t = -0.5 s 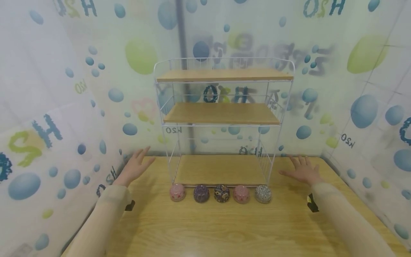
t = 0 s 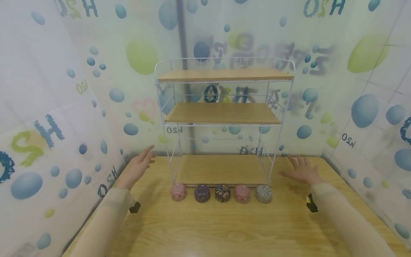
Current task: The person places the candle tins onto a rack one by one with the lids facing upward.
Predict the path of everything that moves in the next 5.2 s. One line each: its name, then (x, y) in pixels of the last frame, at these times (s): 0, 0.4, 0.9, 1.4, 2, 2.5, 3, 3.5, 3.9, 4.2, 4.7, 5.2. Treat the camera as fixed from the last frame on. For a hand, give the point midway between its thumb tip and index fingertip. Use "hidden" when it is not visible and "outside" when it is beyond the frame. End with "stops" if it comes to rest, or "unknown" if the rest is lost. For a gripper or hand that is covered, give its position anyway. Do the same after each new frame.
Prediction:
left hand: (149, 149) (156, 154) (163, 156) (164, 156) stops
right hand: (282, 164) (281, 165) (282, 164) (280, 165) (280, 167) (274, 175) (268, 186) (263, 190) (260, 191) (260, 192) stops

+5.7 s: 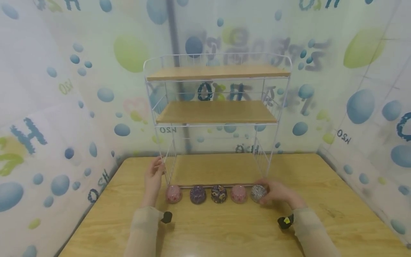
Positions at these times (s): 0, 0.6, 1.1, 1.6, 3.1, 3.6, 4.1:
silver patterned candle tin: (259, 193) (259, 192) (259, 188) (259, 184) (258, 180) stops
right hand: (254, 194) (254, 192) (253, 188) (253, 185) (253, 180) stops

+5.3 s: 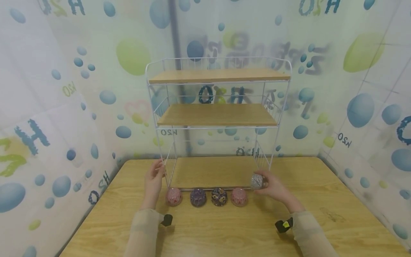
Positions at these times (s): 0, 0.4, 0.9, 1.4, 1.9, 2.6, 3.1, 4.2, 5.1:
silver patterned candle tin: (258, 181) (258, 182) (258, 182) (257, 180) (254, 181) (252, 181) (253, 180) (252, 174) (246, 169)
right hand: (251, 182) (252, 182) (251, 182) (250, 181) (249, 182) (248, 181) (247, 180) (246, 174) (241, 169)

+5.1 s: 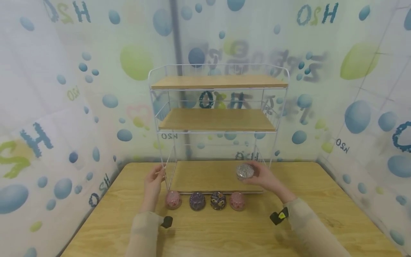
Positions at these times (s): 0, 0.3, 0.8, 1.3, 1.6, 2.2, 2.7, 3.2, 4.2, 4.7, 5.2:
silver patterned candle tin: (245, 173) (246, 169) (239, 164) (235, 160) (230, 156) (226, 152) (221, 146) (215, 140) (204, 117) (199, 112) (196, 99)
right hand: (240, 173) (240, 170) (235, 165) (229, 160) (225, 156) (220, 151) (215, 146) (209, 140) (199, 118) (194, 112) (191, 100)

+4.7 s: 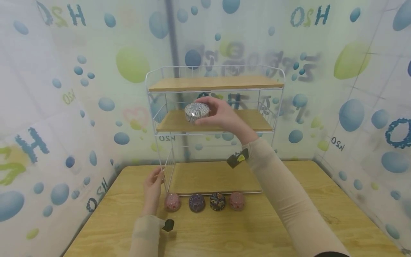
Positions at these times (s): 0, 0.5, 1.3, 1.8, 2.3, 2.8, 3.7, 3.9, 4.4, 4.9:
silver patterned candle tin: (197, 113) (194, 101) (193, 82) (188, 74) (184, 72) (178, 73) (175, 76) (174, 77) (169, 78) (167, 79)
right hand: (192, 113) (189, 102) (187, 81) (183, 73) (178, 70) (173, 71) (168, 79) (167, 79) (163, 80) (162, 80)

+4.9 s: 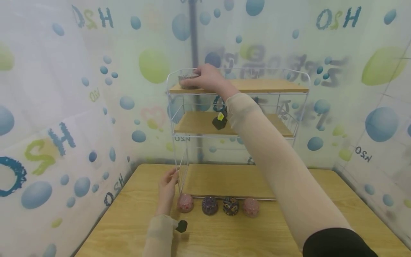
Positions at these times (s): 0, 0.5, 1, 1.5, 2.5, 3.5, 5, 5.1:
right hand: (184, 81) (192, 81) (194, 83) (206, 74) (231, 135) (245, 187) (247, 202) (247, 203)

